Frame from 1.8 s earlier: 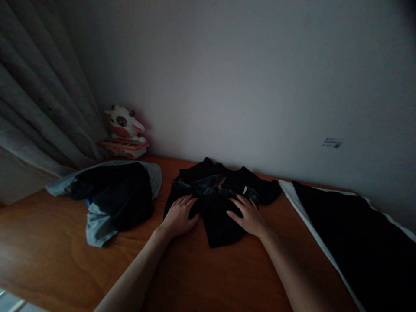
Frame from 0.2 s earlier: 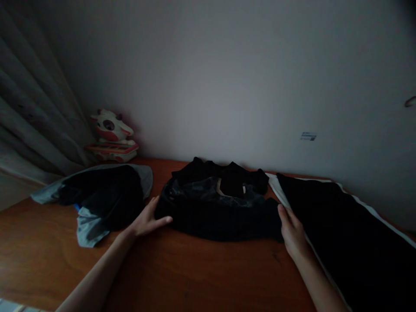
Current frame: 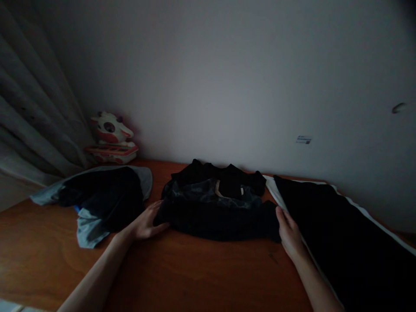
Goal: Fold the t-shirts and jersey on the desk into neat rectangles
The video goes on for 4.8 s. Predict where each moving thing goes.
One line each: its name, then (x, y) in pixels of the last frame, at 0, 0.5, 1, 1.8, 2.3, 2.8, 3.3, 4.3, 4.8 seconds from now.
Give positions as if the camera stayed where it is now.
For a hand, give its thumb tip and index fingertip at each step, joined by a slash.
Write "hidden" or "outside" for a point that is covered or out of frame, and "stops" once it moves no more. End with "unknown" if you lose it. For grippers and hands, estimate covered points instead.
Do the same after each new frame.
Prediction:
black t-shirt with patterned chest band and pocket: (218, 205) (220, 226) (215, 247) (205, 246) (210, 243) (210, 242) (211, 242) (207, 237) (211, 238)
left hand: (169, 224)/(172, 210) (143, 235)/(139, 233) (138, 233)/(128, 239) (132, 188)/(134, 183) (194, 179)/(197, 177) (197, 180)/(198, 178) (194, 181)/(193, 180) (192, 181)/(189, 177) (199, 207)/(196, 194)
right hand: (277, 209)/(271, 207) (287, 245)/(283, 247) (310, 272)/(306, 261) (259, 238)/(259, 227) (242, 196)/(240, 197) (230, 183)/(239, 176) (232, 190)/(233, 190) (233, 188)/(236, 182) (239, 206)/(247, 199)

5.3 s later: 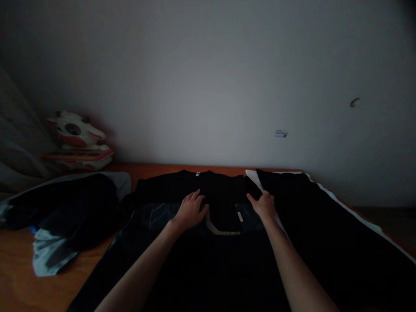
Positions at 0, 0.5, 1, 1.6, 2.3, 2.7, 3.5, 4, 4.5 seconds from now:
left hand: (207, 207)/(205, 198) (210, 196)/(210, 194) (206, 189)/(210, 188) (212, 199)/(212, 194) (206, 200)/(207, 195) (223, 216)/(222, 201) (214, 204)/(212, 195) (202, 197)/(203, 191) (155, 201)/(145, 197)
right hand: (250, 194)/(261, 192) (266, 189)/(266, 188) (244, 194)/(240, 192) (255, 218)/(240, 204) (237, 216)/(237, 218) (241, 214)/(240, 211) (224, 200)/(225, 199) (217, 205)/(214, 201) (218, 204)/(216, 204)

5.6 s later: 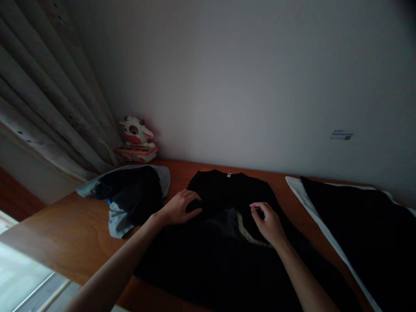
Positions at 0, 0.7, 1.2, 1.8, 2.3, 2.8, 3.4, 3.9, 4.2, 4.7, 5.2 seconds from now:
black t-shirt with patterned chest band and pocket: (224, 234) (211, 233) (211, 232) (224, 230) stops
left hand: (199, 210)/(201, 202) (172, 210)/(185, 202) (185, 203)/(190, 198) (199, 179)/(202, 177) (202, 180)/(204, 179) (212, 192)/(206, 176) (210, 186)/(205, 175) (222, 203)/(217, 191) (222, 201)/(218, 191) (215, 191)/(218, 191) (221, 195)/(214, 185)
right hand: (252, 208)/(250, 207) (221, 206)/(215, 203) (226, 200)/(227, 198) (221, 206)/(217, 203) (215, 211)/(212, 204) (200, 220)/(192, 215) (195, 224)/(196, 221) (235, 200)/(231, 194) (240, 200)/(234, 195) (241, 192)/(239, 190) (245, 201)/(253, 191)

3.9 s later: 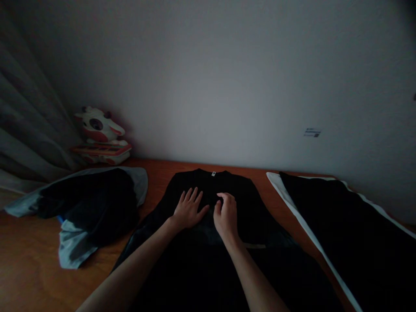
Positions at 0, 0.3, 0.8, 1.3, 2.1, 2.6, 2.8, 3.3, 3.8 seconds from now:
black t-shirt with patterned chest band and pocket: (211, 241) (211, 241) (211, 241) (211, 241) (216, 241) (217, 243) (220, 245) (221, 247) (218, 251)
left hand: (208, 206)/(202, 193) (207, 204)/(203, 193) (199, 194)/(203, 193) (206, 197)/(198, 186) (164, 237)/(163, 221) (154, 239)/(157, 222) (156, 232)/(158, 227) (130, 285)/(145, 263) (111, 263)/(114, 259)
right hand: (221, 202)/(216, 196) (226, 201)/(219, 196) (227, 193)/(224, 190) (231, 201)/(238, 189) (277, 249)/(278, 240) (300, 269)/(297, 260) (299, 265)/(293, 259) outside/(314, 305) (352, 303)/(341, 290)

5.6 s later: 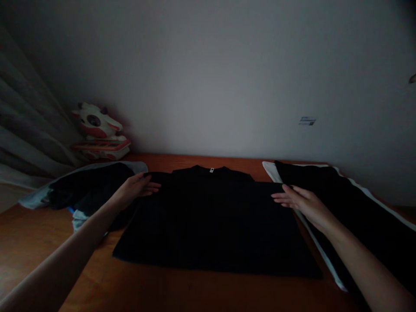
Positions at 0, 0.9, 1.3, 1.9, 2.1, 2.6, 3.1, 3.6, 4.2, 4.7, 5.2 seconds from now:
black t-shirt with patterned chest band and pocket: (213, 217) (213, 200) (214, 199) (207, 216) (207, 216) (219, 218) (221, 236) (220, 237) (220, 237) (220, 237) (218, 234)
right hand: (280, 184)/(279, 192) (264, 192)/(267, 192) (292, 224)/(293, 231) (321, 254)/(333, 269) (300, 254)/(305, 245) (306, 252)/(303, 248) (279, 247)/(277, 236) (252, 258)/(255, 230) (223, 224)/(221, 207) (257, 200)/(263, 191) (265, 199)/(269, 193)

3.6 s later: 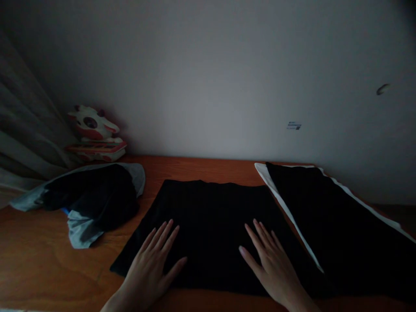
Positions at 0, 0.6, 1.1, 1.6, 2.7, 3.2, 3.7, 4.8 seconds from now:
black t-shirt with patterned chest band and pocket: (213, 234) (213, 234) (213, 234) (212, 229) (348, 220) (357, 230) stops
left hand: (180, 261)/(180, 228) (208, 221)/(207, 204) (177, 195)/(173, 186) (174, 189)/(167, 185) (282, 126)/(279, 121) (260, 200)/(260, 199) (192, 200)/(193, 198) (124, 189)/(110, 187)
right hand: (243, 250)/(246, 225) (216, 220)/(215, 205) (249, 198)/(255, 189) (256, 197)/(260, 191) outside (356, 240)/(355, 238) (232, 194)/(231, 193) (226, 201)/(228, 199)

